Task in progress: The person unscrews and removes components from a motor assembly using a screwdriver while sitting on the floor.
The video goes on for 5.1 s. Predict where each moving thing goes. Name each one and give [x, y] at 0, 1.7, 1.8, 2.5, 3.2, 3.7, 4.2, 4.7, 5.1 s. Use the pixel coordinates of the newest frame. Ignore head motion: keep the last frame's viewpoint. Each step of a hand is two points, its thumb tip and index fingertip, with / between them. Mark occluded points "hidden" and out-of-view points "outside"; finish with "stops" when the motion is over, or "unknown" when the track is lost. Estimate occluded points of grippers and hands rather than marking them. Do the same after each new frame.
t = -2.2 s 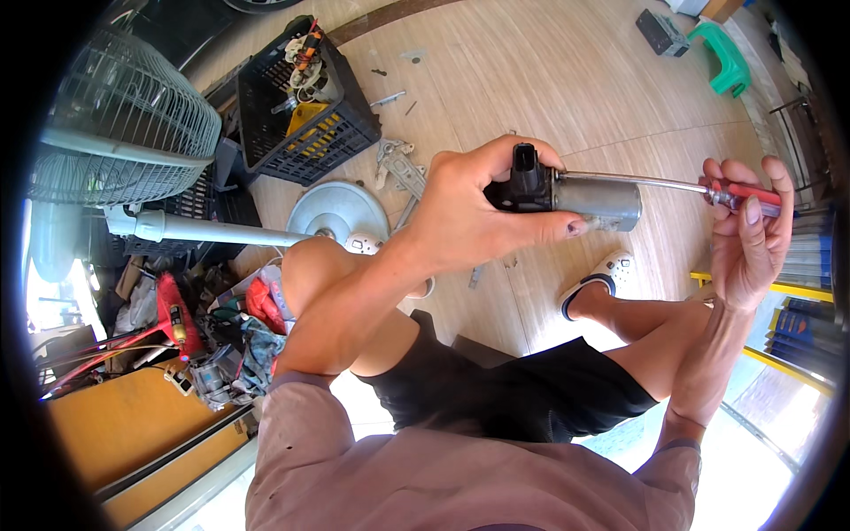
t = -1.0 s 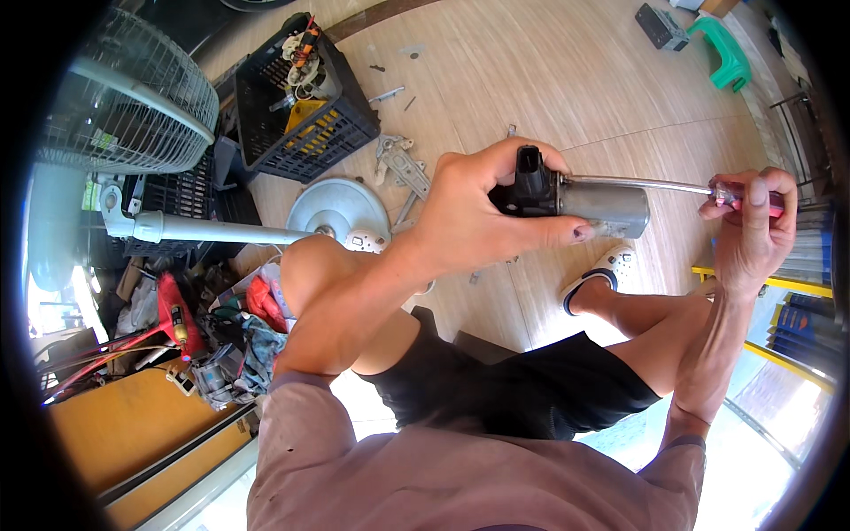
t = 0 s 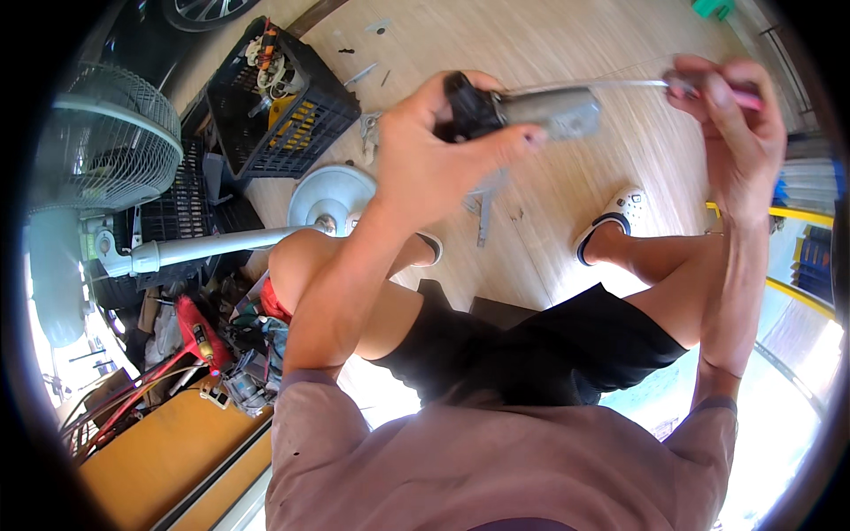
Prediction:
black and silver window motor: [509, 114] [458, 247] [459, 247] [464, 164] [523, 130] [532, 153] [534, 101] [505, 75] [493, 78]
red-handled screwdriver: [671, 85] [659, 92] [663, 93] [661, 80] [629, 141] [637, 171] [640, 157] [604, 174] [576, 187]
left hand: [528, 136]/[504, 98] [469, 231]/[457, 241] [467, 229]/[456, 241] [453, 140]/[460, 144] [503, 90]/[519, 93] [550, 123]/[539, 111] [428, 45]/[484, 62] [527, 77]/[548, 61] [522, 83]/[535, 70]
right hand: [716, 78]/[712, 57] [659, 77]/[666, 66] [659, 77]/[665, 64] [660, 66]/[663, 42] [623, 92]/[590, 61] [568, 112]/[565, 112] [585, 91]/[579, 67] [565, 129]/[547, 118] [547, 173]/[516, 166]

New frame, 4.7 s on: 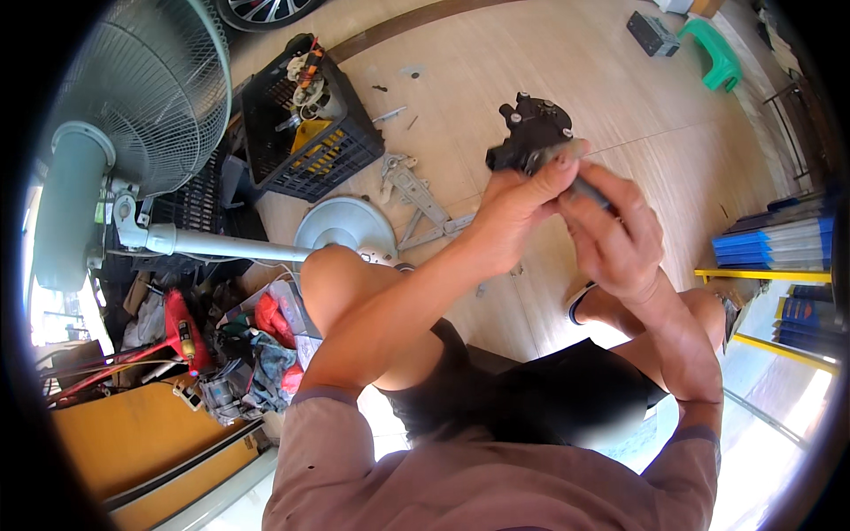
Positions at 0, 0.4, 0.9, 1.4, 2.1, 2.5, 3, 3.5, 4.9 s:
black and silver window motor: [542, 149] [531, 149] [522, 175] [491, 180] [437, 207] [469, 219] [477, 218] [490, 198] [532, 194]
red-handled screwdriver: [608, 238] [584, 248] hidden hidden hidden hidden hidden hidden [596, 217]
left hand: [563, 155]/[574, 139] [557, 158]/[565, 147] [517, 155]/[549, 162] [503, 132]/[515, 153] [446, 177]/[456, 182] [489, 224]/[496, 226] [487, 238]/[499, 218] [503, 225]/[526, 207] [555, 232]/[557, 193]
right hand: [582, 199]/[573, 190] [560, 234]/[538, 225] [595, 202]/[592, 195] [571, 204]/[571, 196] [528, 275]/[531, 270] [523, 268]/[526, 264] [517, 271]/[519, 264] [551, 204]/[550, 202] [557, 199]/[556, 182]

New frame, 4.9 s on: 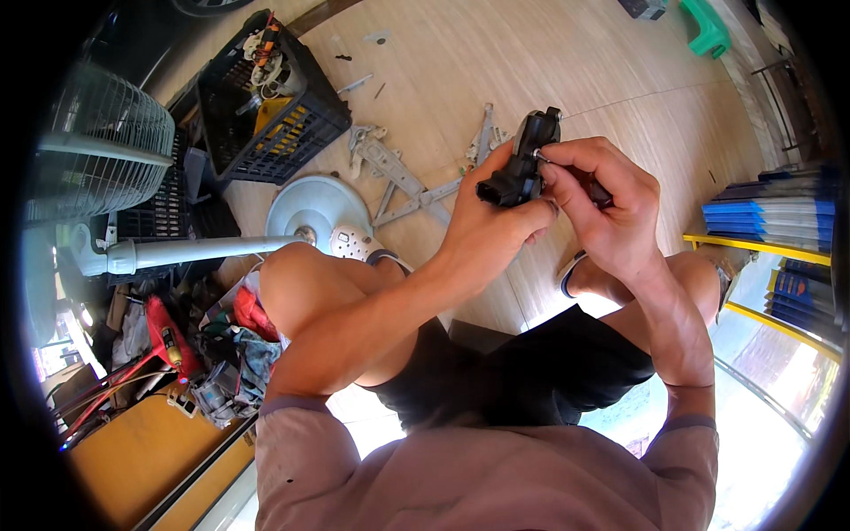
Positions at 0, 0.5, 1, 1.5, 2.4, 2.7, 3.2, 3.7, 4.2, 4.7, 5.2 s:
black and silver window motor: [521, 165] [520, 170] [524, 172] [525, 171] [527, 174] [528, 175] [526, 171] [529, 174] [530, 175] [529, 171] [520, 183]
red-handled screwdriver: [598, 192] [596, 197] [598, 200] [599, 198] [597, 194] [597, 190] [597, 187] [597, 187] [595, 189] [595, 185] [578, 201]
left hand: [549, 208]/[549, 162] [547, 208]/[544, 167] [549, 208]/[545, 175] [551, 209]/[547, 172] [553, 210]/[550, 171] [550, 214]/[548, 159] [550, 208]/[548, 157] [549, 209]/[550, 160] [551, 211]/[551, 160] [548, 209]/[547, 161] [542, 223]/[544, 180]
right hand: [551, 171]/[551, 152] [552, 177]/[550, 159] [555, 175]/[554, 156] [553, 174]/[554, 157] [552, 168]/[557, 170] [550, 165]/[555, 184] [552, 165]/[554, 162] [551, 164]/[555, 167] [552, 160]/[555, 177] [553, 160]/[553, 166] [540, 180]/[545, 175]

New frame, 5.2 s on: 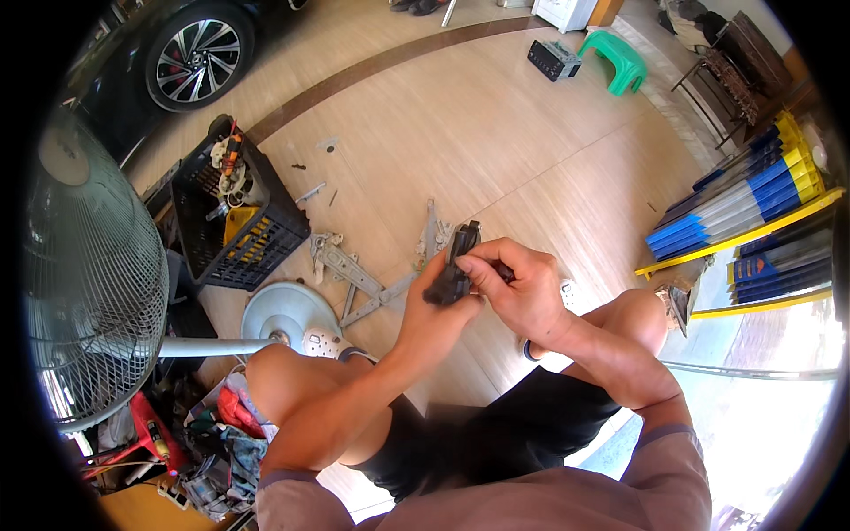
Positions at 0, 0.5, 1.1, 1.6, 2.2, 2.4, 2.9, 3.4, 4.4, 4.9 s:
red-handled screwdriver: [503, 272] [502, 276] [504, 274] [514, 267] [520, 269] [523, 266] [521, 273] [520, 272] [510, 271] [509, 267]
right hand: [468, 262]/[472, 257] [465, 273]/[470, 258] [473, 266]/[474, 254] [481, 263]/[476, 255] [483, 269]/[480, 256] [483, 268]/[482, 257] [485, 265]/[484, 253] [484, 262]/[483, 250] [476, 258]/[488, 272] [475, 256]/[484, 263]

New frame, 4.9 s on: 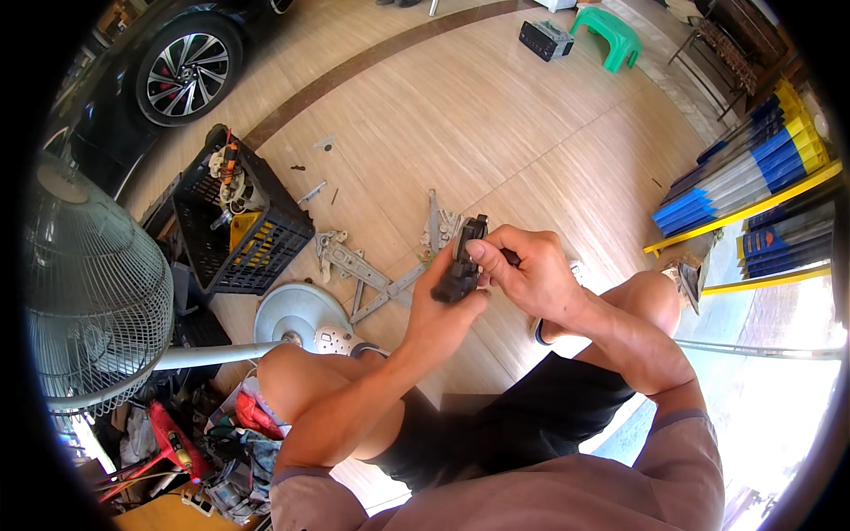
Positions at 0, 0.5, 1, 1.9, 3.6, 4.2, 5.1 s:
right hand: [474, 248]/[485, 254] [477, 259]/[487, 259] [477, 259]/[482, 262] [480, 250]/[488, 251] [482, 261]/[490, 251] stops

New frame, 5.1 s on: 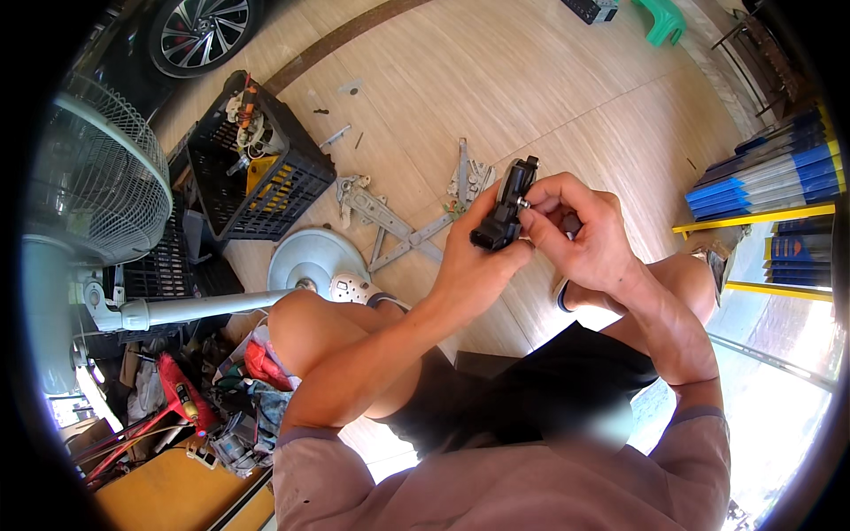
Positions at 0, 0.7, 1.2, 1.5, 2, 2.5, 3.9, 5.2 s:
black and silver window motor: [505, 210] [504, 211] [504, 211] [504, 211] [479, 199] [445, 241] [462, 203] [476, 183]
red-handled screwdriver: [568, 223] [568, 223] [567, 223] [569, 223] [586, 217] hidden [592, 171] [553, 194]
small silver screw: [523, 203] [522, 203] [518, 196] [515, 191] [511, 184] [473, 221] hidden hidden
left hand: [528, 246]/[518, 187] [528, 247]/[519, 188] [526, 248]/[521, 190] [527, 247]/[520, 188] [503, 239]/[492, 192] [472, 271]/[457, 222] [431, 164]/[485, 167] [448, 154]/[493, 169]
right hand: [529, 214]/[534, 205] [529, 214]/[535, 199] [527, 216]/[532, 197] [528, 215]/[534, 198] [543, 165]/[541, 168] [505, 278]/[506, 265] [543, 117]/[540, 109] [515, 183]/[511, 179]

